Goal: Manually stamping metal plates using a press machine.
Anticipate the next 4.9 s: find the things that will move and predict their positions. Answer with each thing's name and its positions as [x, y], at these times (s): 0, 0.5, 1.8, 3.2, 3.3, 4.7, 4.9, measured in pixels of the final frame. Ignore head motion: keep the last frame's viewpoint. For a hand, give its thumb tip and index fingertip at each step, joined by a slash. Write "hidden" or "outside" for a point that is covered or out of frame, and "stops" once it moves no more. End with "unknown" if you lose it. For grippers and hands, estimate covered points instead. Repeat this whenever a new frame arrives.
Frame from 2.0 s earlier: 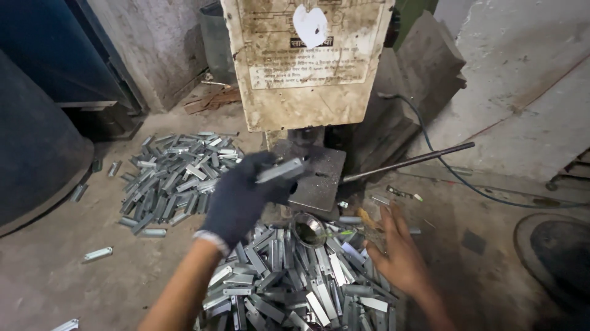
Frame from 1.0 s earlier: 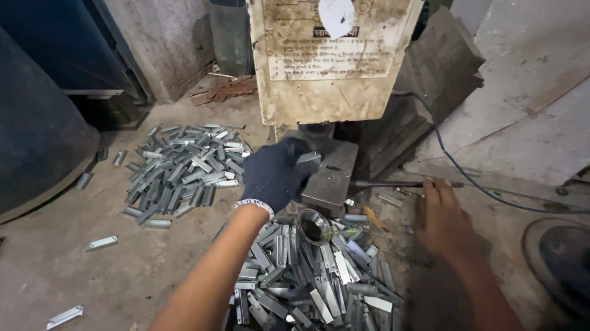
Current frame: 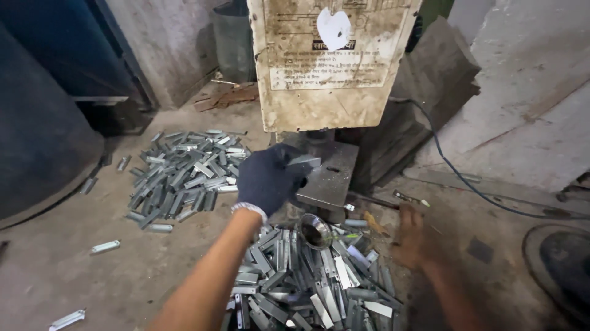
press lever rod: [385, 203] [406, 186] [420, 167] [389, 198] [390, 198] [436, 163] [436, 163]
small metal channel plate: [302, 164] [301, 168] [305, 168] [303, 161] [303, 160] [314, 160] [312, 165]
left hand: [307, 168]/[299, 162] [312, 172]/[295, 168] [301, 178]/[292, 176] [302, 166]/[289, 160] [302, 165]/[289, 159] [321, 160]/[307, 166] [310, 177]/[304, 177]
right hand: [394, 245]/[403, 208] [408, 232]/[431, 191] [423, 193]/[438, 155] [403, 237]/[407, 200] [405, 235]/[407, 200] outside/[404, 322] outside

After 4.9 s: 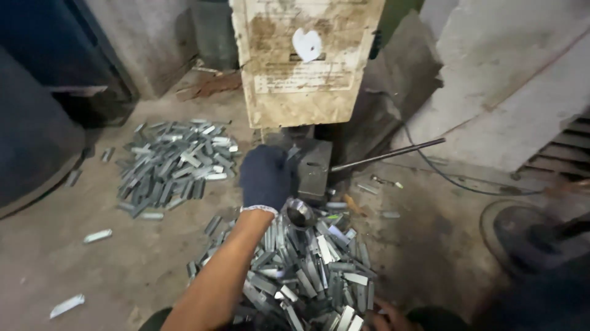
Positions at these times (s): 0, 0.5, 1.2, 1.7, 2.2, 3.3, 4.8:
press lever rod: [388, 154] [388, 154] [388, 154] [388, 154] [388, 154] [388, 154] [393, 169]
small metal channel plate: [290, 154] [296, 159] [282, 230] [195, 170] hidden hidden hidden
left hand: [289, 165]/[283, 165] [297, 172]/[287, 166] [284, 240]/[286, 217] [192, 187]/[192, 187] [303, 297]/[306, 284] [293, 164]/[280, 164] [291, 160]/[277, 165]
right hand: [370, 318]/[370, 302] outside/[378, 319] outside/[375, 316] outside/[372, 320] outside/[371, 319] [411, 162]/[424, 122] [412, 184]/[421, 165]

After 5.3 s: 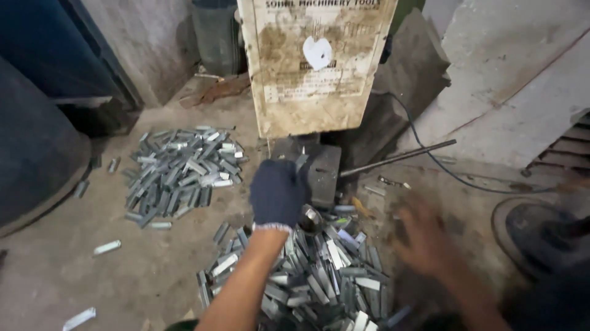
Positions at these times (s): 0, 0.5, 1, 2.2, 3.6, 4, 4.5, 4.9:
press lever rod: [398, 158] [398, 158] [398, 158] [382, 183] [397, 165] stops
small metal channel plate: [300, 165] [301, 168] [295, 169] [292, 167] [299, 169] [298, 173] [299, 174] [287, 187]
left hand: [300, 178]/[291, 181] [297, 186]/[288, 181] [295, 182]/[290, 173] [290, 173]/[285, 172] [300, 176]/[293, 169] [302, 183]/[293, 180] [299, 187]/[291, 184] [302, 197]/[292, 201]
right hand: [393, 240]/[400, 210] [371, 260]/[377, 236] [366, 200]/[370, 162] [375, 221]/[381, 179] [354, 282]/[352, 256] [344, 279]/[340, 252] [350, 278]/[348, 257] [351, 282]/[349, 261]

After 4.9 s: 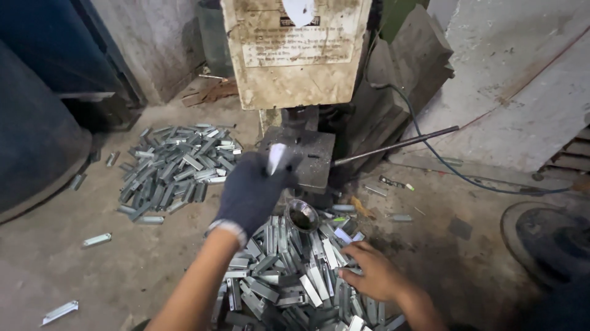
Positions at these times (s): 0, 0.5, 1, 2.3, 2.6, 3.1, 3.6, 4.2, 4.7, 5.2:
press lever rod: [396, 145] [396, 145] [395, 149] [371, 188] [389, 165] [398, 145] stops
small metal channel plate: [276, 159] [272, 159] [284, 154] [284, 146] stops
left hand: [290, 170]/[281, 176] [276, 163]/[264, 151] [286, 158]/[283, 159] [291, 147]/[276, 155] [298, 157]/[281, 153] [302, 152]/[270, 168] [304, 156]/[282, 161] [285, 155]/[281, 144] [279, 157]/[280, 141] [283, 158]/[273, 150]
right hand: [342, 273]/[341, 251] [335, 263]/[333, 243] [380, 161]/[394, 134] [374, 217]/[382, 187] [403, 195]/[407, 160] [356, 252]/[358, 220] [356, 262]/[358, 234] [352, 269]/[351, 241] [347, 275]/[347, 249] [341, 276]/[341, 255]

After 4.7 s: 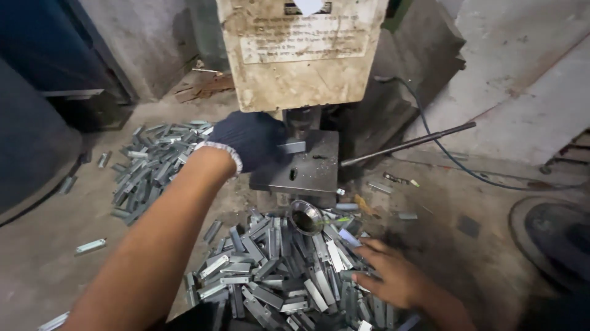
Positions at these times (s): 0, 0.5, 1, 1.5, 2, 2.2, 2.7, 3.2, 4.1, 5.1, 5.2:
press lever rod: [408, 143] [408, 143] [408, 143] [408, 143] [408, 143] [408, 143] [408, 143] [408, 143] [397, 170] [376, 187] [379, 182]
small metal channel plate: [289, 148] [290, 147] [290, 145] [297, 150] [296, 150] [298, 153] [287, 160] [287, 157] [290, 146] stops
left hand: [283, 159]/[283, 142] [288, 161]/[276, 152] [290, 160]/[278, 156] [296, 163]/[288, 157] [292, 165]/[286, 157] [291, 167]/[288, 158] [277, 142]/[267, 141] [281, 157]/[278, 153] [280, 144]/[281, 146] stops
right hand: [358, 279]/[356, 251] [351, 281]/[350, 258] [349, 279]/[345, 255] [351, 278]/[351, 258] [352, 276]/[352, 257] [352, 276]/[353, 256] [351, 273]/[349, 251] [377, 186]/[371, 169] [399, 204]/[410, 161] [386, 225]/[392, 184] [396, 223]/[401, 181]

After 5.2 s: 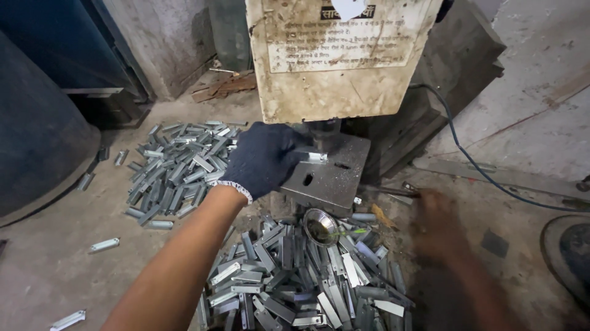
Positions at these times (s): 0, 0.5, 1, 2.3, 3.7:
press lever rod: [398, 192] [440, 157] stops
left hand: [303, 157]/[295, 156] [306, 166]/[296, 170] [319, 171]/[305, 172] [308, 173]/[302, 174] [248, 244]/[256, 250]
right hand: [415, 236]/[422, 192] [420, 210]/[430, 176] [377, 267]/[379, 240] [379, 272]/[381, 245] [374, 276]/[376, 251]

